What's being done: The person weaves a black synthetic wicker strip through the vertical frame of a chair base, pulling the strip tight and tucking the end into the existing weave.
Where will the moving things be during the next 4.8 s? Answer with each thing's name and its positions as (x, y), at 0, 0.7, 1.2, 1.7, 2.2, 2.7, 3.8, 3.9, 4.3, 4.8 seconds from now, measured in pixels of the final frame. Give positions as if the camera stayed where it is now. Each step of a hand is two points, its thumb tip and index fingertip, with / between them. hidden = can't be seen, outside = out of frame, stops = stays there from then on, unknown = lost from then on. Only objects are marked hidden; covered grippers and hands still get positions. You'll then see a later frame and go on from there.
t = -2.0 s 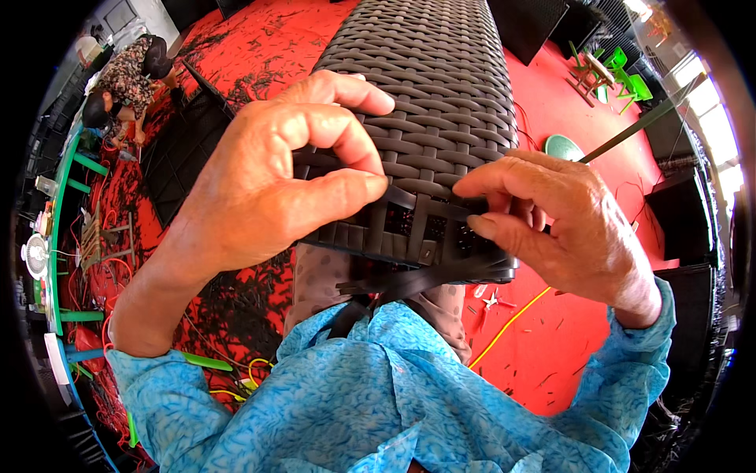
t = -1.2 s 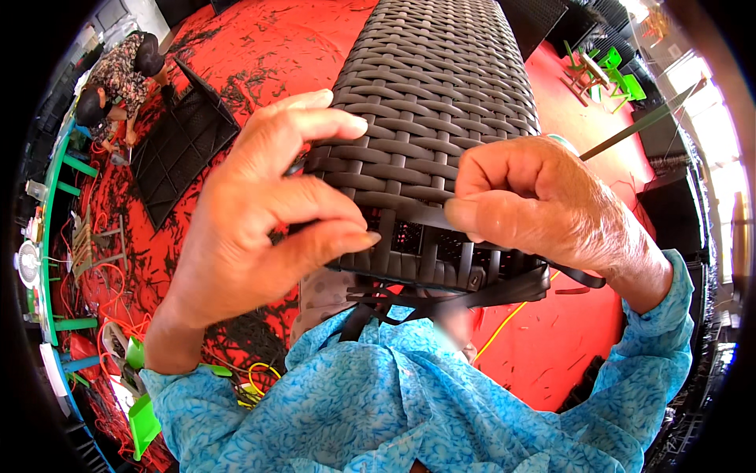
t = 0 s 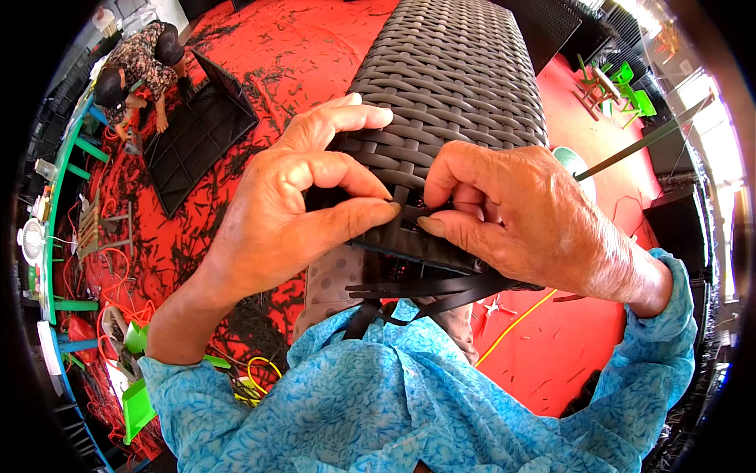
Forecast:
dark woven wicker chair base: (446, 112) (394, 86) (403, 106) (390, 108) (326, 117) (311, 134) (296, 142) (306, 142) (326, 139) (345, 136)
short black wicker strip: (411, 213) (347, 173) (395, 210) (380, 196) (364, 188) (368, 200) (336, 211) (338, 201) (345, 159) (351, 162)
left hand: (365, 201)/(372, 196) (289, 190)/(303, 166) (324, 220)/(331, 182) (341, 189)/(326, 198) (303, 175)/(308, 196) (293, 189)/(299, 208) (283, 218)/(283, 214) (293, 217)/(292, 201) (343, 223)/(337, 201) (380, 203)/(365, 191)
right hand: (444, 220)/(451, 196) (354, 174)/(384, 205) (397, 202)/(423, 230) (398, 211)/(415, 186) (385, 141)/(371, 119) (346, 148)/(340, 144) (334, 198)/(331, 176) (334, 205)/(338, 180) (335, 191)/(364, 173) (340, 193)/(377, 178)

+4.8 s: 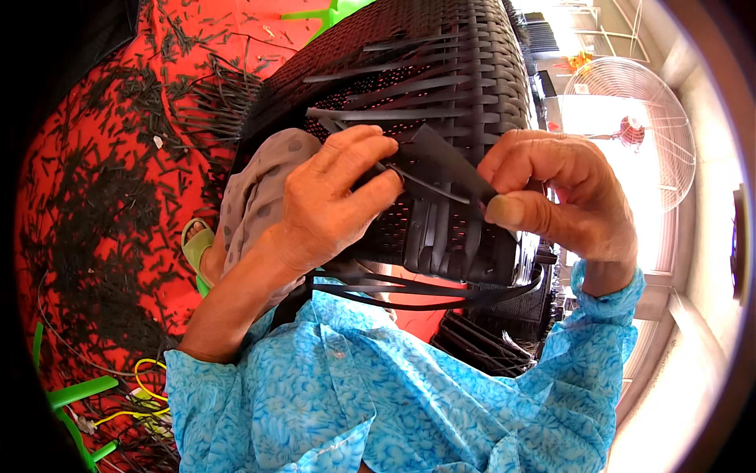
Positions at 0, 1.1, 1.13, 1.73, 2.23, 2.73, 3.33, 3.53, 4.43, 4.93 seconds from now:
dark woven wicker chair base: (408, 106) (408, 110) (406, 108) (428, 115) (476, 125) (459, 133) (418, 128) (416, 129) (416, 137) (417, 136)
short black wicker strip: (455, 164) (456, 156) (452, 160) (426, 192) (393, 185) (434, 186) (437, 219) (441, 231) (445, 241) (446, 242)
left hand: (386, 187)/(387, 175) (372, 182)/(378, 167) (379, 186)/(384, 171) (380, 215)/(379, 181) (383, 243)/(378, 222) (415, 167)/(416, 180) (404, 201)/(389, 231) (405, 219)/(379, 247) (408, 226)/(381, 253) (406, 227)/(381, 254)
right hand: (488, 222)/(505, 209) (490, 224)/(508, 205) (490, 223)/(508, 207) (469, 210)/(479, 204) (578, 133)/(529, 114) (552, 153)/(526, 134) (553, 150)/(533, 137) (551, 152)/(532, 139) (548, 158)/(532, 151) unknown

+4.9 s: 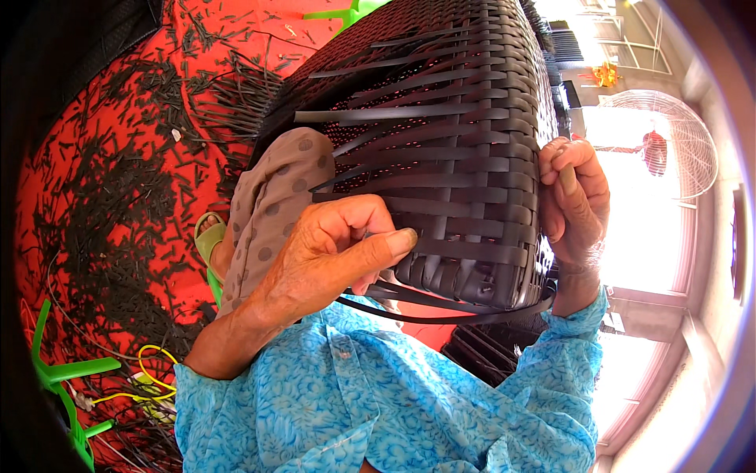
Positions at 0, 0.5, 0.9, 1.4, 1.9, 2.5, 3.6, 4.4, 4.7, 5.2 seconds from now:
dark woven wicker chair base: (426, 135) (427, 135) (427, 121) (424, 122) (427, 124) (417, 126) (421, 121) (409, 125) (411, 129) (412, 139)
short black wicker strip: (451, 250) (444, 247) (436, 222) (618, 212) (529, 231) (474, 229) (490, 227) (418, 226) (435, 234) (406, 229)
left hand: (408, 231)/(381, 258) (390, 233)/(374, 254) (380, 197)/(370, 216) (419, 239)/(432, 228) (424, 251)/(451, 228) (431, 256)/(457, 210) (455, 235)/(460, 239) (364, 200)/(370, 221) (391, 205)/(390, 250) (354, 200)/(340, 235)

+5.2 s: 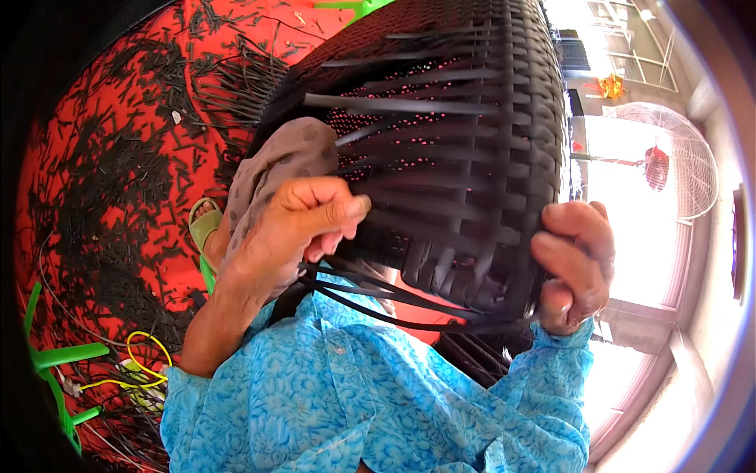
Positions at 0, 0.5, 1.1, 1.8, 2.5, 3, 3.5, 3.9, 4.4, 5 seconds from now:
dark woven wicker chair base: (431, 136) (446, 136) (506, 146) (483, 155) (557, 190) (544, 178) (552, 175) (561, 167) (562, 149) (571, 143)
left hand: (363, 193)/(345, 229) (343, 184)/(332, 229) (373, 215)/(420, 173) (306, 215)/(302, 181) (517, 279)/(536, 218) (505, 283)/(522, 203) (493, 268)/(520, 205) (515, 268)/(519, 124) (479, 222)/(474, 122) (595, 196)/(535, 68)
right hand: (531, 307)/(532, 233) (526, 294)/(546, 256) (566, 280)/(569, 219) (527, 291)/(546, 245) (523, 275)/(547, 255) (523, 272)/(541, 248) (523, 270)/(544, 245) (522, 266)/(545, 236) (524, 267)/(542, 243) (560, 232)/(581, 171)

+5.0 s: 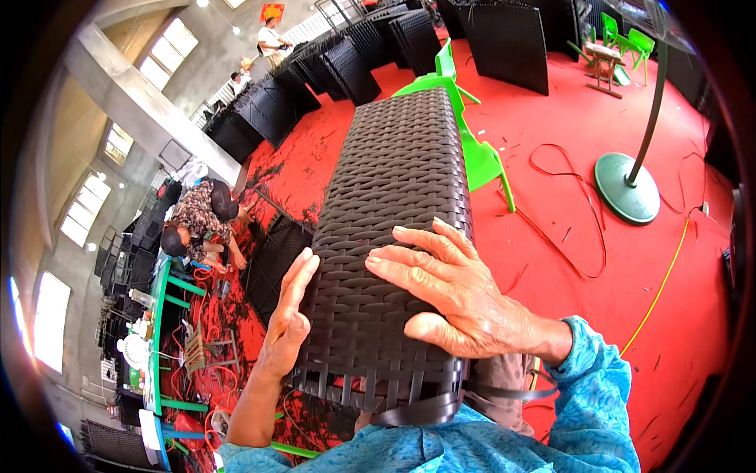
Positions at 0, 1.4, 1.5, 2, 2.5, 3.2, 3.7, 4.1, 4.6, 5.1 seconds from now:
dark woven wicker chair base: (390, 231) (366, 234) (367, 237) (375, 236) (377, 243) stops
left hand: (299, 316)/(312, 255) (362, 336)/(355, 260) (361, 349)/(358, 265) (360, 333)/(358, 273) (347, 323)/(351, 275) (336, 318)/(346, 279) (333, 317)/(344, 281) (328, 317)/(342, 282) unknown
right hand: (394, 333)/(375, 262) (417, 346)/(397, 275) (415, 354)/(394, 281) (407, 330)/(395, 283) (408, 310)/(397, 285) (414, 302)/(401, 288) (415, 303)/(401, 292) (416, 304)/(400, 295) stops

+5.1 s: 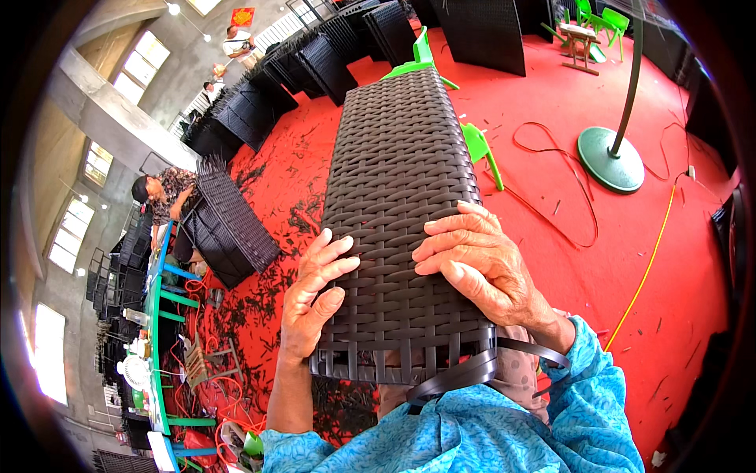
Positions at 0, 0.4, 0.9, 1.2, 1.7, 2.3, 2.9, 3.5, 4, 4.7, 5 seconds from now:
dark woven wicker chair base: (399, 213) (397, 213) (398, 241) (403, 262) (408, 261) (435, 265) (486, 268) (492, 268) (491, 268) (486, 268) (484, 269)
long black wicker strip: (537, 350) (537, 350) (537, 350) (537, 350) (554, 364) (601, 310) (552, 284) (543, 276) (541, 286) (521, 304) (518, 298)

